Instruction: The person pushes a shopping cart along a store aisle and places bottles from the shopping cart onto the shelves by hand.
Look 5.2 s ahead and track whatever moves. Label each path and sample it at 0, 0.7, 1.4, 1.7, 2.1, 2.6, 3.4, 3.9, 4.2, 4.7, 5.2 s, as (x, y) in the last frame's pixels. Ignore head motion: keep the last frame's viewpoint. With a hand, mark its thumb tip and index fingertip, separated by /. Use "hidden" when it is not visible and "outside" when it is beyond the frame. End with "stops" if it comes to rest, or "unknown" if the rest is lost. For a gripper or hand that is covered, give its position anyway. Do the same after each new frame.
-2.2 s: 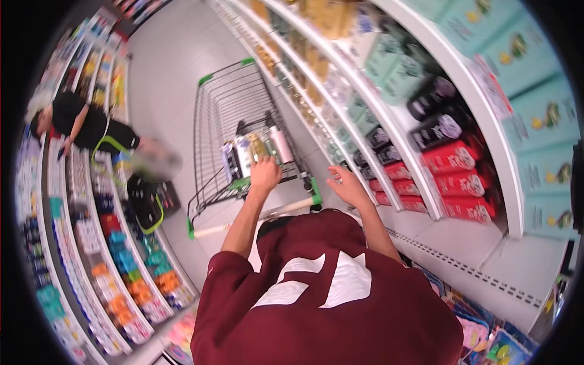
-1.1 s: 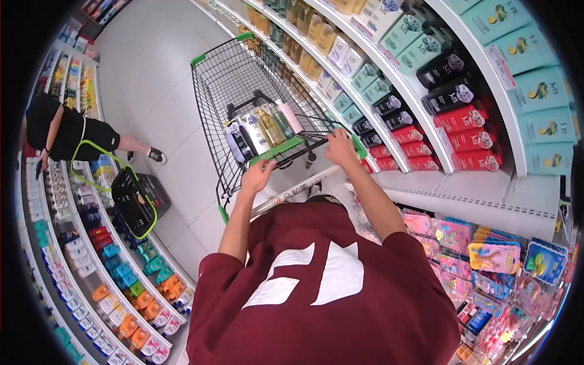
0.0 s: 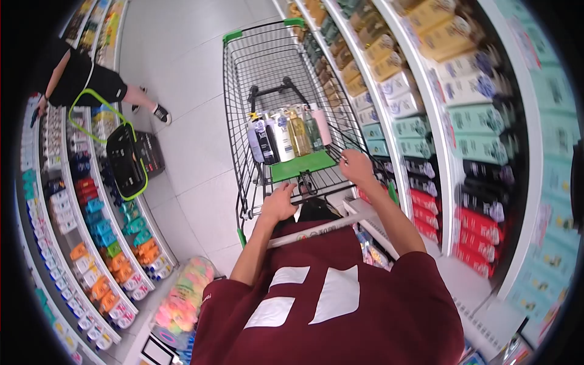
wire shopping cart with green trim: (287, 128) (281, 115) (289, 102) (294, 91) (299, 86) (324, 92) stops
black pump bottle: (265, 143) (269, 141) (283, 117) (363, 126) (433, 197) (442, 226) (461, 231) (477, 227) (477, 240) (466, 221) (494, 231)
left hand: (296, 206)/(294, 187) (298, 204)/(292, 186) (291, 187)/(285, 182) (285, 167)/(278, 161) (276, 149)/(270, 139) (349, 164)/(345, 139) (448, 239)/(440, 233) (443, 256)/(459, 219) (444, 259)/(459, 245) (435, 247)/(447, 206) (474, 238)/(500, 207)
right hand: (342, 159)/(343, 158) (256, 133)/(267, 121) (277, 123)/(289, 104) (366, 132)/(380, 108) (467, 195)/(452, 172) (471, 234)/(462, 208) (488, 231)/(480, 204) (494, 249)/(490, 212) (493, 243)/(489, 204) (484, 239)/(485, 213) (490, 233)/(506, 234)

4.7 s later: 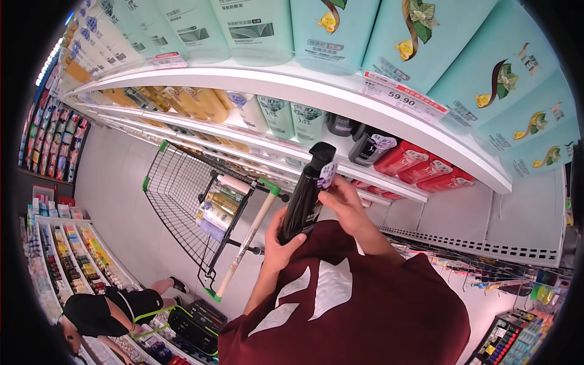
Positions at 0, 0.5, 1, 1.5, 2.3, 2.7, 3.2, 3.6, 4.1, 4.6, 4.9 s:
wire shopping cart with green trim: (210, 208) (210, 208) (210, 208) (210, 208) (210, 208) (210, 208) (210, 208) (210, 208) (200, 209) (196, 209) (188, 210)
black pump bottle: (306, 196) (341, 166) (337, 150) (342, 136) (341, 138) (341, 136) (339, 136) stops
left hand: (304, 235)/(288, 203) (326, 196)/(311, 156) (331, 175)/(321, 138) (336, 173)/(316, 133) (334, 170)/(321, 129) (335, 168)/(323, 128) (332, 170)/(322, 131) (294, 189)/(290, 158) (221, 260)/(213, 258) (218, 261)/(210, 257) (211, 258)/(204, 255)
right hand: (323, 192)/(318, 169) (330, 178)/(357, 150) (333, 168)/(354, 142) (339, 166)/(360, 142) (343, 166)/(361, 140) (340, 166)/(358, 139) (337, 167)/(356, 139) (337, 173)/(354, 147) (261, 202)/(253, 191) (252, 210)/(236, 199) (243, 208)/(228, 195)

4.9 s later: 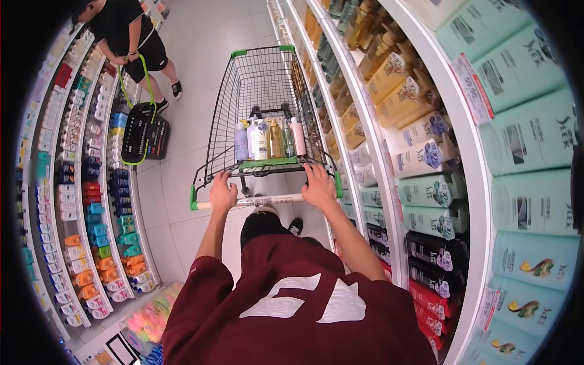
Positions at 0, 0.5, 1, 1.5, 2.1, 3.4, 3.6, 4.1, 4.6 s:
wire shopping cart with green trim: (265, 130) (258, 103) (248, 78) (239, 71) (241, 74) (263, 75) (261, 77) (249, 70) (243, 66)
white SLEK pump bottle: (260, 141) (260, 141) (260, 141) (260, 141) (260, 141) (234, 122) (236, 111) (252, 102) (292, 117)
left hand: (232, 184)/(228, 174) (229, 163)/(224, 153) (227, 124)/(227, 132) (221, 115)/(223, 116) (236, 123)/(235, 124) (243, 117)/(241, 114) (242, 102)/(242, 99) (245, 92)/(248, 88) (261, 81)/(278, 82)
right hand: (306, 187)/(308, 164) (301, 157)/(303, 141) (292, 126)/(292, 113) (289, 114)/(287, 102) (284, 125)/(282, 113) (287, 122)/(285, 110) (287, 121)/(285, 108) (287, 109)/(284, 98) (273, 98)/(278, 93)

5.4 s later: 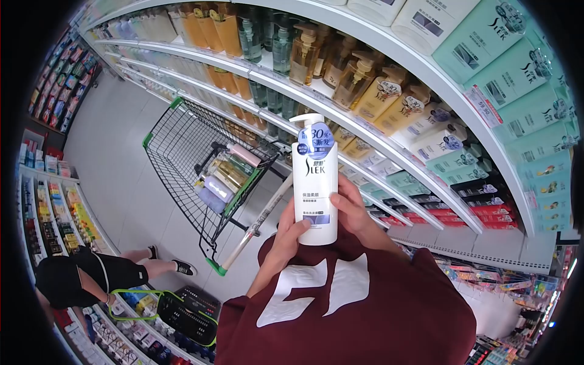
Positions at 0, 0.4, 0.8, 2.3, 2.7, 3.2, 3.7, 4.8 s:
white SLEK pump bottle: (315, 184) (311, 182) (313, 186) (333, 182) (332, 185) (327, 186) (327, 190) (319, 188)
left hand: (307, 222)/(313, 191) (304, 217)/(310, 189) (301, 212)/(313, 192) (299, 230)/(308, 215) (297, 223)/(305, 212) (294, 224)/(302, 214) (294, 225)/(302, 215) (293, 222)/(299, 209)
right hand: (331, 196)/(318, 168) (328, 193)/(314, 167) (330, 195)/(315, 170) (361, 169)/(314, 167) (358, 170)/(312, 169) (356, 172)/(309, 172) (355, 174)/(309, 172) (351, 172)/(302, 177)

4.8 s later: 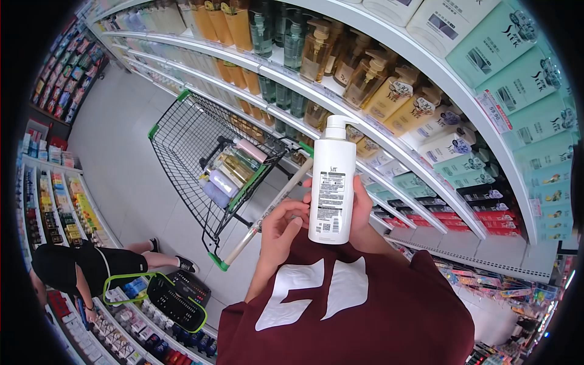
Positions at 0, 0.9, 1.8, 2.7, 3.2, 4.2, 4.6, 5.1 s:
white SLEK pump bottle: (332, 185) (326, 182) (311, 191) (427, 167) (433, 152) (429, 135) stops
left hand: (301, 220)/(308, 207) (308, 217)/(306, 192) (311, 236)/(309, 199) (403, 184)/(408, 147) (428, 173)/(427, 133) (417, 165)/(423, 135) (234, 187)/(227, 178) (231, 232)/(221, 226)
right hand: (362, 171)/(313, 174) (354, 178)/(316, 166) (348, 190)/(328, 163) (420, 178)/(442, 156) (430, 161)/(448, 145) (430, 152)/(436, 146) (403, 155)/(401, 144) (276, 182)/(269, 163)

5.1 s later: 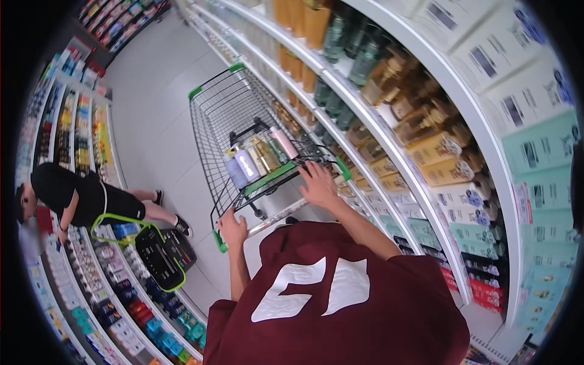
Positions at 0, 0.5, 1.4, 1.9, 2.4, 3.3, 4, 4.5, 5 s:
wire shopping cart with green trim: (251, 153) (246, 150) (240, 133) (236, 123) (234, 123) (242, 141) stops
left hand: (241, 217)/(233, 209) (239, 213)/(231, 204) (239, 182)/(238, 173) (237, 172)/(235, 169) (238, 168)/(236, 167) (246, 154)/(240, 159) (245, 154)/(245, 154) stops
right hand: (302, 188)/(302, 167) (300, 183)/(296, 163) (278, 162)/(276, 159) (267, 147)/(263, 142) (269, 144)/(263, 142) (249, 149)/(256, 145) (251, 150)/(253, 144) (246, 147)/(255, 138) (243, 147)/(252, 144)

